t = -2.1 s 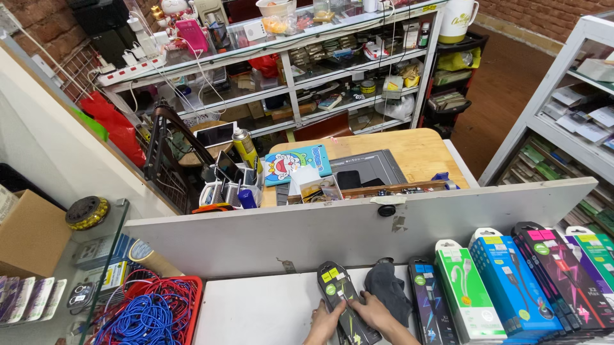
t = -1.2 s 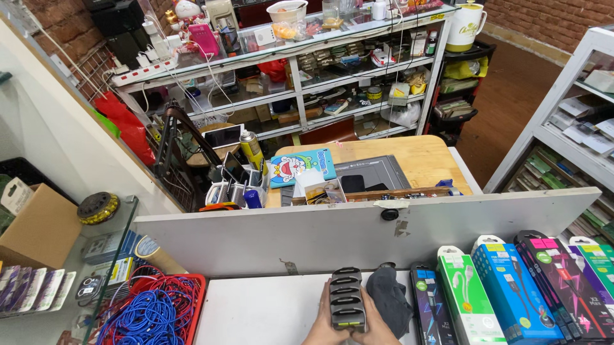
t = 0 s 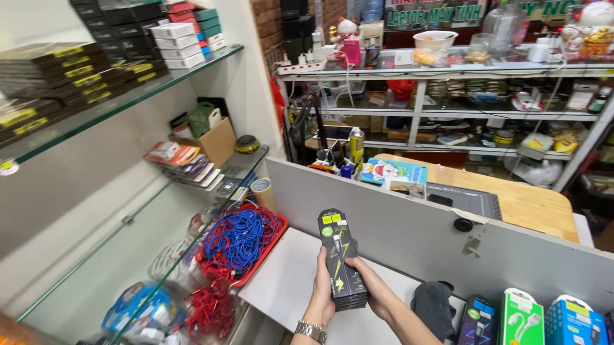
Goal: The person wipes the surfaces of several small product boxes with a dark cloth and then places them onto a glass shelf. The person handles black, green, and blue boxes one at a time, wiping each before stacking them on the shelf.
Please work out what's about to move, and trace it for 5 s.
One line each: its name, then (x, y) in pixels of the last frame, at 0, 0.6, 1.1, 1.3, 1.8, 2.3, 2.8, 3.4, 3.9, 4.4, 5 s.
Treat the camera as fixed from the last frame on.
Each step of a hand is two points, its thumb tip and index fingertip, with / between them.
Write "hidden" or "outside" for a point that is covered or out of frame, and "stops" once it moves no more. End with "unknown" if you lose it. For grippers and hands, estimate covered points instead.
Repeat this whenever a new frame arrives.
stack of black boxes with yellow labels: (342, 259) (246, 277) (98, 304) (73, 311) (42, 302) (34, 303) (35, 316) (35, 316) (35, 316) hidden hidden
black box with blue label: (476, 324) (476, 324) (476, 324) (476, 324) (476, 324) (476, 324) (476, 324) (476, 324) (476, 324) (476, 324) (480, 342)
left hand: (321, 248)/(343, 252) (214, 278)/(239, 267) (59, 333)/(94, 311) outside/(71, 332) outside/(73, 343) (62, 333)/(88, 321) (73, 321)/(96, 310) (148, 282)/(165, 275) (275, 273)/(289, 272) (414, 312)/(424, 316) (443, 320)/(434, 297)
right hand: (350, 259)/(341, 265) (252, 281)/(246, 282) (92, 305)/(88, 320) (57, 312)/(62, 326) (36, 295)/(35, 311) (33, 294)/(31, 291) (58, 273)/(72, 273) (181, 249)/(190, 242) (307, 257)/(305, 251) (456, 315)/(446, 304) (477, 334)/(475, 331)

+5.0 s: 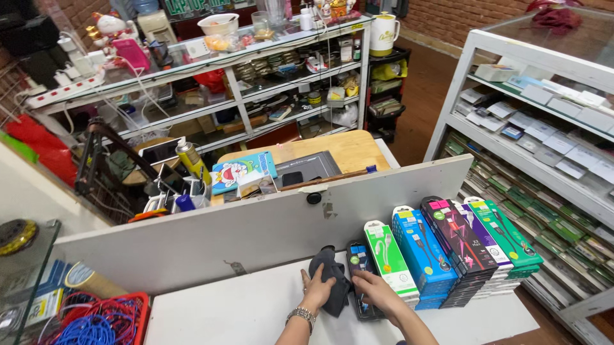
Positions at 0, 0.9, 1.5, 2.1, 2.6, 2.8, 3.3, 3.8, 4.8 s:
dark gray cloth: (331, 281) (364, 289) (376, 283) (351, 288) (327, 263) (319, 284) (352, 261) (331, 255) (332, 275)
black box with blue label: (363, 278) (360, 265) (359, 261) (329, 282) (315, 292) (310, 276) (325, 282) (317, 280) (294, 267)
left hand: (333, 280)/(320, 265) (360, 272)/(354, 282) (366, 268)/(366, 283) (335, 283)/(330, 287) (314, 293)/(303, 294) (309, 274)/(312, 277) (317, 274)/(313, 264) (324, 282)/(315, 262) (279, 262)/(274, 252)
right hand: (356, 278)/(355, 274) (365, 289)/(367, 252) (376, 290)/(375, 254) (348, 286)/(353, 251) (323, 262)/(340, 239) (309, 290)/(323, 252) (346, 243)/(368, 230) (331, 241)/(342, 228) (319, 268)/(324, 244)

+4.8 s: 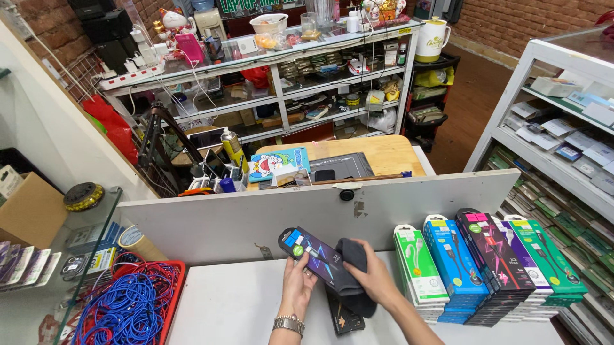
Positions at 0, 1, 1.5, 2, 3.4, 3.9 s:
dark gray cloth: (356, 273) (373, 296) (369, 288) (345, 257) (351, 287) (368, 295)
black box with blue label: (319, 261) (295, 309) (295, 309) (295, 309) (295, 309) hidden
black box with orange label: (343, 312) (336, 295) (337, 275) (337, 276) (307, 253) (295, 309)
left hand: (305, 254)/(300, 244) (340, 298)/(318, 294) (341, 275)/(340, 273) (329, 249)/(339, 248) (297, 254)/(300, 247) (292, 295)/(277, 277)
right hand: (344, 265)/(351, 243) (365, 270)/(378, 254) (357, 268)/(373, 248) (332, 256)/(353, 225) (350, 268)/(359, 244) (362, 268)/(374, 253)

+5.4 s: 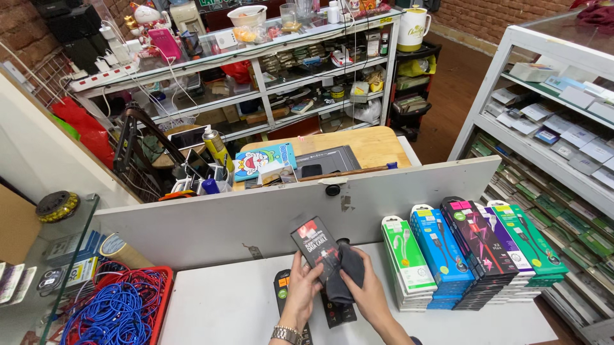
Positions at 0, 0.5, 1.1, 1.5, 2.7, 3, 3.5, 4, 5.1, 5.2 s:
dark gray cloth: (345, 273) (365, 294) (359, 292) (361, 295) (363, 292) (345, 253) (351, 250) (364, 284) (354, 284) (354, 284)
black data cable box with red label: (319, 249) (312, 263) (286, 299) (288, 301) (288, 301) (288, 301) (288, 301) (288, 301) hidden hidden
black data cable box with red label: (339, 310) (339, 310) (339, 310) (330, 272) (329, 252) (349, 280) (355, 296) (319, 288) (273, 286) (272, 286)
left hand: (320, 265)/(304, 246) (305, 270)/(291, 253) (298, 282)/(283, 268) (330, 285)/(313, 285) (315, 249)/(314, 239) (332, 270)/(330, 261) (342, 270)/(332, 255) (311, 261)/(308, 252) (288, 298)/(292, 303) (286, 297)/(290, 303)
right hand: (341, 272)/(351, 248) (362, 271)/(370, 249) (355, 273)/(362, 250) (348, 307)/(354, 280) (365, 270)/(372, 258) (339, 248)/(360, 227) (347, 246)/(362, 229) (345, 266)/(358, 251) (292, 296)/(298, 299) (293, 296)/(301, 299)

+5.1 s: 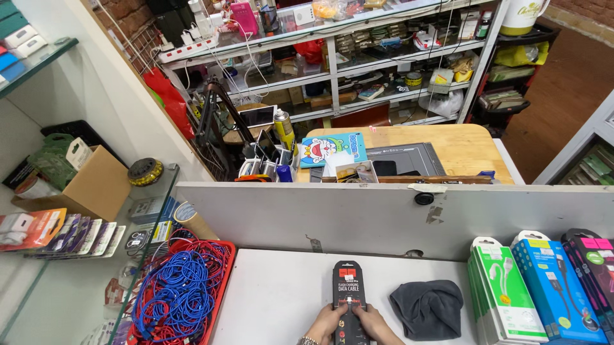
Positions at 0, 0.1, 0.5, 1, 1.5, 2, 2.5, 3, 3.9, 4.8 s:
black box with orange label: hidden hidden (360, 339) outside outside outside outside outside outside outside
black data cable box with red label: (349, 302) (349, 302) (348, 301) outside outside outside outside outside hidden hidden
left hand: (346, 302)/(347, 307) (344, 301)/(346, 307) (333, 286)/(347, 293) (305, 330)/(320, 317) outside outside outside outside outside outside
right hand: (351, 302)/(355, 305) (352, 302)/(358, 306) (349, 286)/(363, 280) (335, 302)/(328, 302) (292, 323)/(290, 311) outside outside outside outside outside

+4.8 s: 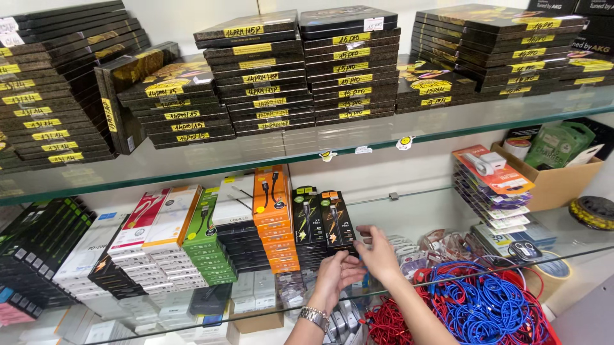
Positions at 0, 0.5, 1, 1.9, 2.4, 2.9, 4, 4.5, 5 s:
left hand: (343, 251)/(355, 261) (346, 259)/(356, 268) (347, 264)/(358, 267) outside outside unknown
right hand: (357, 243)/(360, 230) (365, 249)/(363, 237) (371, 264)/(376, 251) outside outside unknown

